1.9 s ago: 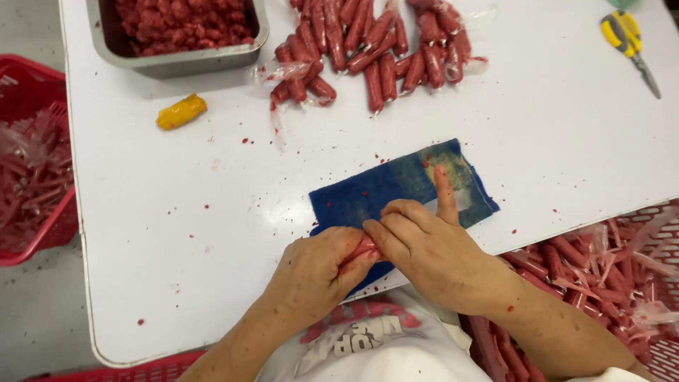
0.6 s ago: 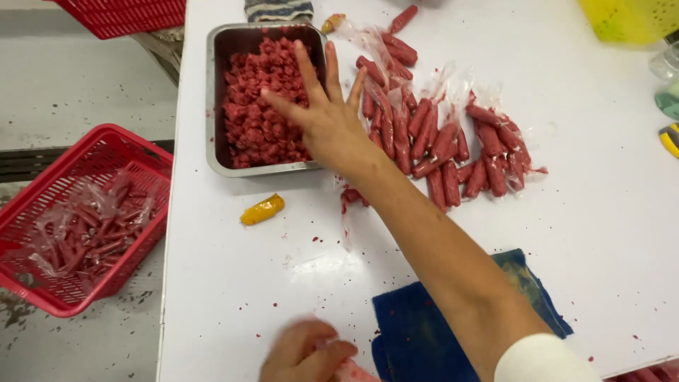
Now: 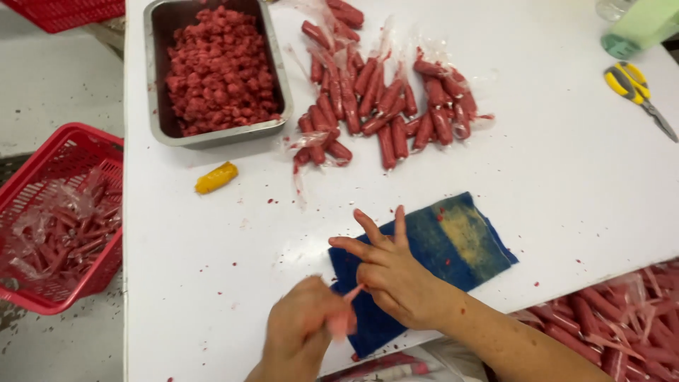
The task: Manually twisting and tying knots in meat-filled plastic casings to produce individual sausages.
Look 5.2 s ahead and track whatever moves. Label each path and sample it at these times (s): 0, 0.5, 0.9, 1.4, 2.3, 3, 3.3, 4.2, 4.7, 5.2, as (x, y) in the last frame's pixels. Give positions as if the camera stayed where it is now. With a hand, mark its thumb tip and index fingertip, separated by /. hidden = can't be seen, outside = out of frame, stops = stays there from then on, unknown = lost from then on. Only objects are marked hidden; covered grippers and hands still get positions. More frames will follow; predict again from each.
red sausage in plastic casing: (346, 308) (403, 334) (378, 269) (381, 278) (379, 282) (566, 332) hidden hidden hidden hidden
red sausage in plastic casing: (319, 121) (319, 121) (319, 121) (319, 121) (319, 121) (318, 123) (400, 237) (337, 289) outside (357, 260)
left hand: (328, 305)/(343, 315) (372, 362)/(376, 359) (404, 299)/(404, 314) (404, 309)/(386, 272) (376, 286)/(349, 238) (311, 139)/(313, 135) (412, 190)/(411, 194) (335, 330)/(360, 292) outside (389, 289)/(388, 312)
right hand: (366, 279)/(362, 293) (428, 361)/(419, 372) (413, 271)/(410, 270) (390, 285)/(387, 287) (387, 279)/(374, 274) (559, 325)/(565, 297) (425, 211)/(409, 190) (383, 311)/(373, 304) outside (385, 282)/(381, 281)

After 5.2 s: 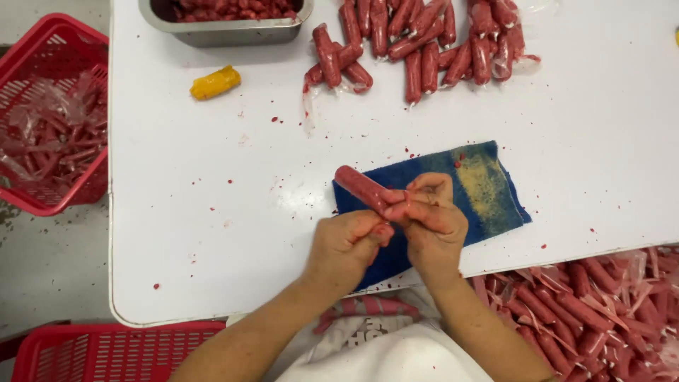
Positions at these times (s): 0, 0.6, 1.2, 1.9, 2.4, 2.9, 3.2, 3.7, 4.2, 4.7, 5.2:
red sausage in plastic casing: (363, 188) (387, 226) (393, 220) hidden hidden hidden hidden hidden hidden hidden hidden
red sausage in plastic casing: (327, 55) (327, 55) (327, 55) (353, 101) (328, 210) (317, 222) (303, 218) (290, 240) (306, 220) (294, 146) (367, 229)
left hand: (392, 223)/(388, 247) (399, 252)/(377, 229) (381, 239)/(396, 250) (355, 125)/(358, 83) (338, 210)/(320, 234) (327, 226)/(303, 238) (315, 223)/(289, 236) (300, 253)/(312, 249) (305, 214)/(313, 220) (290, 140)/(313, 142) (358, 279)/(371, 294)
right hand: (392, 213)/(387, 213) (385, 240)/(380, 238) (387, 237)/(376, 215) (416, 254)/(409, 209) (364, 262)/(339, 204) (353, 215)/(323, 185) (330, 199)/(317, 199) (348, 169)/(354, 168) outside (314, 172)/(277, 161) (360, 266)/(352, 264)

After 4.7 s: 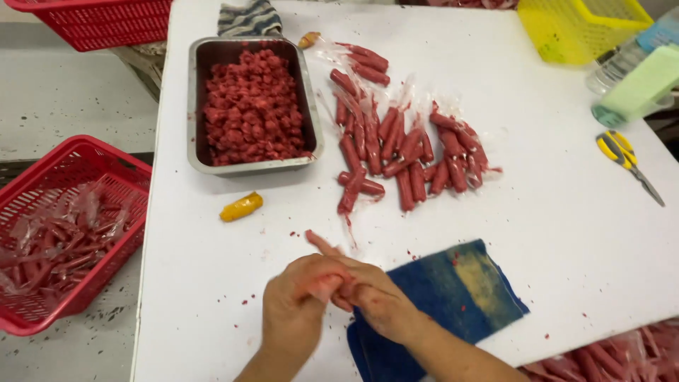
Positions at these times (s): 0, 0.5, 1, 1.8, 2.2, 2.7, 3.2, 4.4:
red sausage in plastic casing: (331, 278) (392, 341) (403, 349) (401, 330) (430, 352) hidden hidden hidden
red sausage in plastic casing: (351, 192) (351, 192) (351, 192) (351, 192) (351, 192) (383, 217) (410, 325) (367, 332)
left hand: (333, 278)/(348, 276) outside (424, 365)/(429, 373) (418, 372)/(390, 328) (410, 332)/(422, 346) (388, 227)/(398, 231) (429, 288)/(435, 299) (403, 348)/(406, 375)
right hand: (349, 299)/(315, 289) (387, 378)/(378, 376) (433, 347)/(433, 348) (400, 327)/(401, 319) (427, 368)/(398, 343) (530, 351)/(516, 317) (435, 322)/(401, 304) (402, 336)/(403, 340)

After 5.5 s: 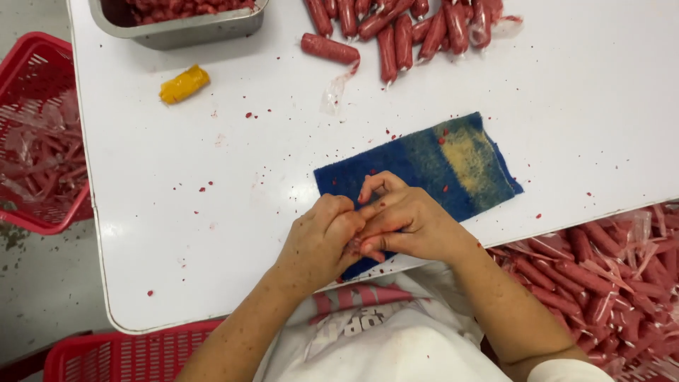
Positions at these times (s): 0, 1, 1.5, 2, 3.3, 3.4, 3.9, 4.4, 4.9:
red sausage in plastic casing: (359, 236) (536, 259) hidden hidden hidden hidden hidden hidden hidden
red sausage in plastic casing: (330, 49) (335, 38) (381, 178) (383, 205) (341, 190) (343, 209) (373, 228) (374, 197) (510, 235)
left hand: (373, 239)/(360, 220) (316, 73)/(335, 59) (389, 200)/(397, 177) (376, 162)/(389, 198) (363, 219)/(369, 237) (360, 220)/(366, 239) (390, 256)/(368, 229) (369, 206)/(372, 206) (385, 105)/(399, 89)
right hand: (361, 251)/(357, 242) (528, 272)/(530, 250) (406, 181)/(378, 187) (395, 212)/(367, 225) (365, 209)/(363, 208) (378, 216)/(374, 225) (377, 236)/(369, 238) (362, 211)/(385, 193) (483, 233)/(469, 230)

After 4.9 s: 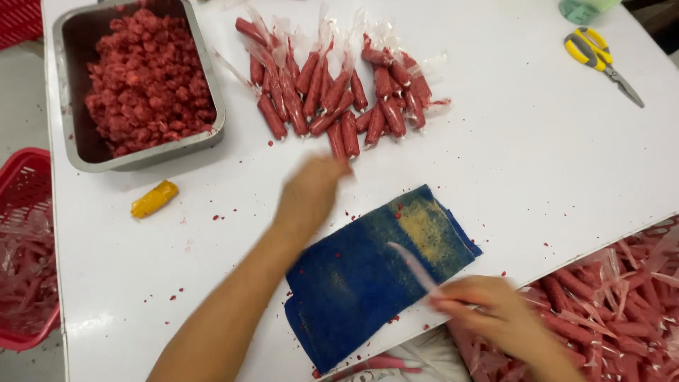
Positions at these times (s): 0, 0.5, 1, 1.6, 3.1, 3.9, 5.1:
red sausage in plastic casing: (337, 145) (319, 215) (322, 273) (345, 342) (335, 308) (423, 327) hidden
red sausage in plastic casing: (350, 135) (350, 135) (350, 135) (350, 135) (350, 135) (350, 135) (332, 300)
left hand: (338, 195)/(348, 180) (316, 237)/(319, 219) (330, 302)/(306, 264) (318, 370)/(331, 369) (350, 331)/(329, 308) (348, 246)/(350, 244) (344, 310)/(330, 314)
right hand: (444, 307)/(433, 304) (380, 275)/(362, 240) (339, 252)/(324, 258) (350, 322)/(328, 316) (336, 321)/(327, 319) (398, 338)/(380, 330) (357, 311)/(330, 278)

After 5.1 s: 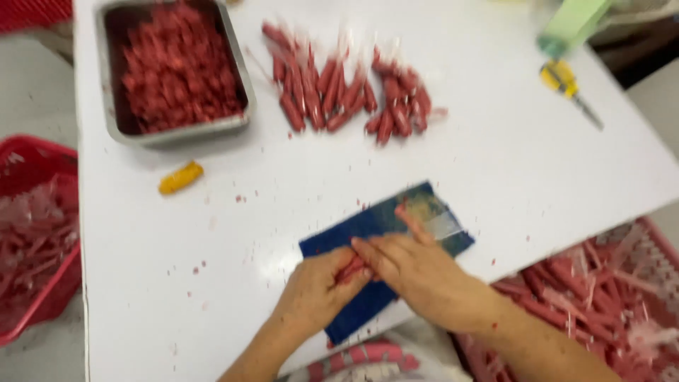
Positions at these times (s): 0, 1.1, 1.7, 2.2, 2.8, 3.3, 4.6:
red sausage in plastic casing: (351, 270) (277, 259) (255, 300) (315, 251) (365, 270) (353, 272) (366, 251)
left hand: (366, 273)/(352, 278) (295, 282)/(299, 213) (269, 303)/(275, 266) (302, 274)/(285, 231) (367, 271)/(372, 274) (339, 326)/(342, 334) (379, 290)/(375, 270)
right hand: (380, 271)/(358, 240) (269, 262)/(275, 251) (160, 22)/outside (306, 236)/(313, 249) (379, 263)/(353, 257) (360, 305)/(354, 315) (365, 256)/(368, 250)

